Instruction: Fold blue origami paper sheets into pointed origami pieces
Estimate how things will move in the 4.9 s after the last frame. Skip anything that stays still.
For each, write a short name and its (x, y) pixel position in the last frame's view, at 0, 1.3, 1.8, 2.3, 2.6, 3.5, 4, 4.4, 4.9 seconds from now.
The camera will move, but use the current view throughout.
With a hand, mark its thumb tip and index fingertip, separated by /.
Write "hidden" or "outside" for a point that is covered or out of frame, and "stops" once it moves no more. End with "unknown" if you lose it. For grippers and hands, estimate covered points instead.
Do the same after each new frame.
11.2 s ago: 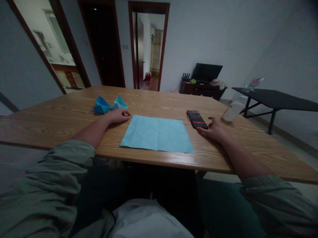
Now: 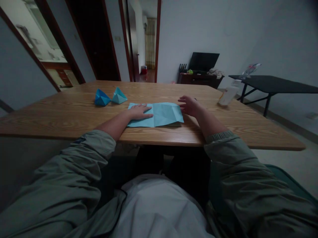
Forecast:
black smartphone: (194, 106) (194, 106) (189, 103) (191, 103) (191, 105) (202, 113) stops
left hand: (153, 116)/(152, 107) (147, 112)/(146, 107) (147, 113)/(146, 107) (147, 113)/(146, 107) (148, 112)/(147, 105) (139, 104)/(139, 104) (138, 104)/(138, 104) (139, 107)/(140, 107) (148, 120)/(149, 113)
right hand: (180, 99)/(179, 100) (170, 102)/(177, 95) (181, 104)/(194, 93) (185, 104)/(197, 93) (188, 108)/(199, 94) (196, 112)/(204, 101) (190, 108)/(199, 101) (190, 109)/(199, 100) (166, 106)/(169, 99)

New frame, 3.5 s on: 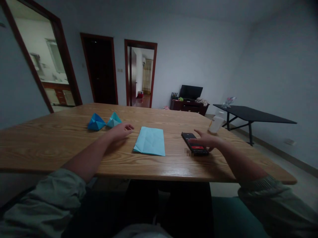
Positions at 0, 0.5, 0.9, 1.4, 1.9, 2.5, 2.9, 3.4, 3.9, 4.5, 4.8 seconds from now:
light blue paper sheet: (151, 141) (151, 141) (151, 141) (152, 142) (151, 139) (155, 137) (153, 133) (150, 139) (146, 140) (151, 137) (151, 138)
left hand: (134, 131)/(134, 129) (132, 130)/(132, 130) (133, 133)/(134, 132) (142, 147)/(143, 139) (144, 142)/(143, 137) (144, 144)/(144, 136) (144, 136)/(138, 120) (139, 135)/(141, 132) (137, 131)/(142, 126) (151, 143)/(151, 135) (149, 144)/(149, 134)
right hand: (189, 139)/(195, 129) (183, 135)/(191, 128) (183, 136)/(190, 127) (161, 133)/(163, 126) (157, 136)/(157, 131) (163, 130)/(165, 126) (161, 136)/(158, 130) (163, 136)/(158, 131) (154, 148)/(152, 140) (157, 140)/(155, 133) (155, 141)/(156, 137)

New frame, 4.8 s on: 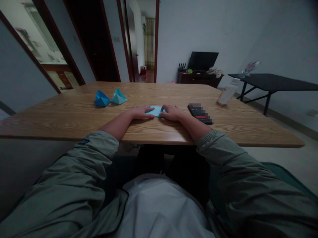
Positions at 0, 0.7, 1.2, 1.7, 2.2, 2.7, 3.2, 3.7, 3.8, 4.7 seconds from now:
light blue paper sheet: (156, 111) (156, 94) (160, 94) (156, 96) (154, 106) (156, 111) (158, 113) (156, 111) stops
left hand: (154, 117)/(154, 109) (154, 98)/(155, 99) (156, 99)/(156, 89) (153, 96)/(150, 90) (142, 104)/(144, 99) (146, 111)/(151, 106) (154, 114)/(158, 108) (158, 120)/(158, 111) (158, 119)/(158, 112) (158, 116)/(157, 112)
right hand: (160, 114)/(162, 110) (163, 96)/(168, 90) (155, 97)/(154, 93) (159, 100)/(156, 99) (168, 106)/(164, 102) (167, 111)/(161, 104) (164, 114)/(157, 108) (162, 113)/(159, 110) (160, 113)/(157, 107) (158, 116)/(158, 112)

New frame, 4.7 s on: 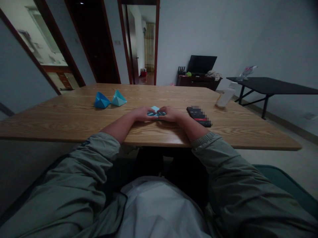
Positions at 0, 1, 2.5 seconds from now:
left hand: (157, 118)/(156, 115) (147, 111)/(148, 109) (149, 113)/(148, 110)
right hand: (157, 118)/(157, 114) (164, 111)/(164, 110) (165, 110)/(166, 106)

